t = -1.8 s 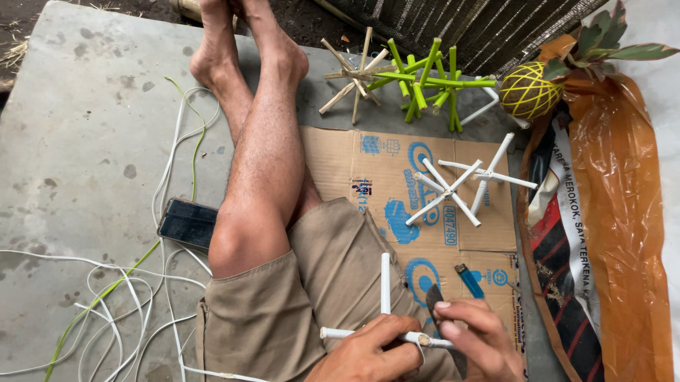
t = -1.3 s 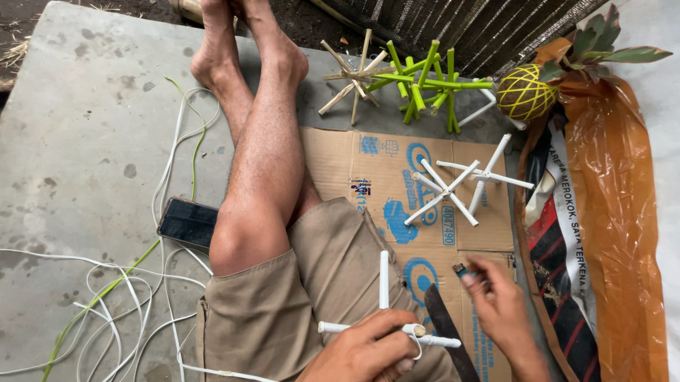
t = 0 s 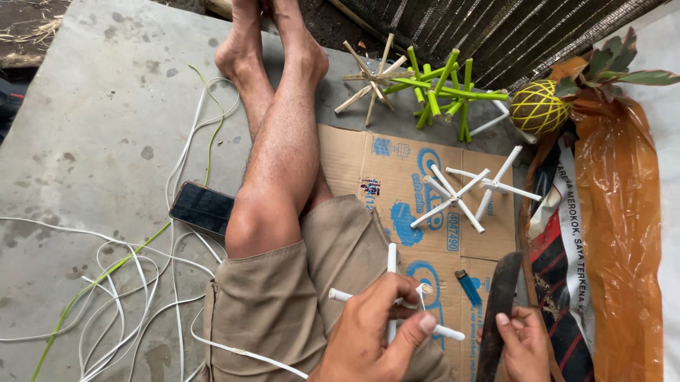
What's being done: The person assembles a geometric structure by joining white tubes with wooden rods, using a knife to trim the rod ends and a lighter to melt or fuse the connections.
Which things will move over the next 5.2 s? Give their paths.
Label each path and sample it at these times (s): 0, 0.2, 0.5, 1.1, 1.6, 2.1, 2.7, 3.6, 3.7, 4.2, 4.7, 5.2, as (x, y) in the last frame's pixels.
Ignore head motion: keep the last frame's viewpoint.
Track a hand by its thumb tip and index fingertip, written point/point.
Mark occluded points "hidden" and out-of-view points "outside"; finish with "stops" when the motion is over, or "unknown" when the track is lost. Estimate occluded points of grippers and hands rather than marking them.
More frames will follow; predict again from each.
long dark machete: (498, 313) (492, 315) (452, 303) (437, 308) (518, 270) (426, 257) (416, 259) (419, 264) (409, 264) (447, 292) (425, 278) (436, 279)
left hand: (429, 318)/(416, 302) (434, 323)/(427, 315) (438, 338)/(442, 319) (422, 327)/(415, 323) (437, 342)/(435, 331) (443, 349)/(443, 340) (443, 351)/(442, 341) (434, 353)/(443, 345) (438, 357)/(443, 345) (424, 359)/(437, 344) (430, 357)/(445, 340) (436, 356)/(450, 342)
right hand: (497, 316)/(503, 312) (490, 317)/(492, 314) (447, 326)/(448, 322) (461, 348)/(472, 344) (527, 339)/(523, 338) (480, 323)/(489, 317) (484, 329)/(494, 323) (474, 325)/(487, 319) (474, 323)/(488, 317) (501, 350)/(515, 345) (486, 336)/(500, 334) (489, 337)/(503, 333)

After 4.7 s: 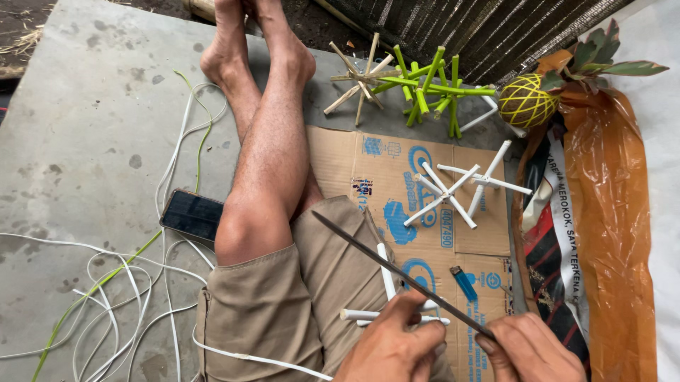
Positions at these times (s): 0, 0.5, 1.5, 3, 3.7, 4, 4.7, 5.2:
white-wrapped stick cross structure: (394, 314) (397, 316) (401, 316) (395, 309) (389, 306) (390, 306) (372, 304) (391, 335)
long dark machete: hidden hidden hidden (434, 276) (499, 230) (446, 288) (438, 310) (438, 310)
left hand: (424, 354)/(438, 336) (429, 353)/(443, 338) (429, 359)/(443, 341) (421, 345)/(438, 328) (433, 334)/(424, 320) (416, 307)/(398, 287) (377, 290)/(378, 260) (399, 306)/(396, 286)
right hand: (478, 330)/(491, 328) (480, 332)/(494, 327) (477, 330)/(486, 324) (521, 353)/(532, 345) (536, 306)/(537, 307) (475, 333)/(482, 340) (476, 315)/(485, 305) (457, 282)/(466, 262)

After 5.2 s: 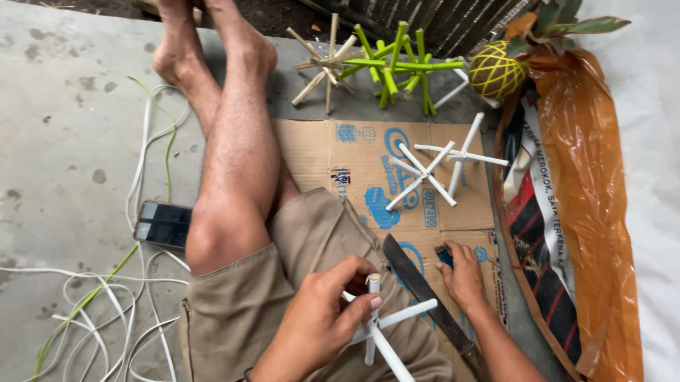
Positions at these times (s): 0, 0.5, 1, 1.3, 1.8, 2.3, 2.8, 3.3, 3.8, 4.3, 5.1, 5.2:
white-wrapped stick cross structure: (372, 327) (385, 325) (379, 308) (384, 316) (376, 316) (373, 314) stops
blue lighter: (445, 258) (495, 263) (505, 263) (511, 263) (418, 274) (402, 270) (407, 262) (405, 277) stops
short translucent glue stick: hidden hidden hidden hidden (417, 262) (403, 264) (395, 267) stops
left hand: (378, 298)/(374, 278) (392, 297)/(403, 283) (399, 282)/(406, 244) (404, 295)/(405, 282) (403, 287)/(397, 278) (397, 278)/(398, 283) (391, 276)/(388, 285) stops
right hand: (441, 263)/(449, 243) (493, 272)/(494, 255) (495, 267)/(497, 250) (499, 267)/(503, 256) (427, 262)/(423, 241) (409, 267)/(412, 238) (417, 262)/(420, 234) (403, 275)/(410, 257) stops

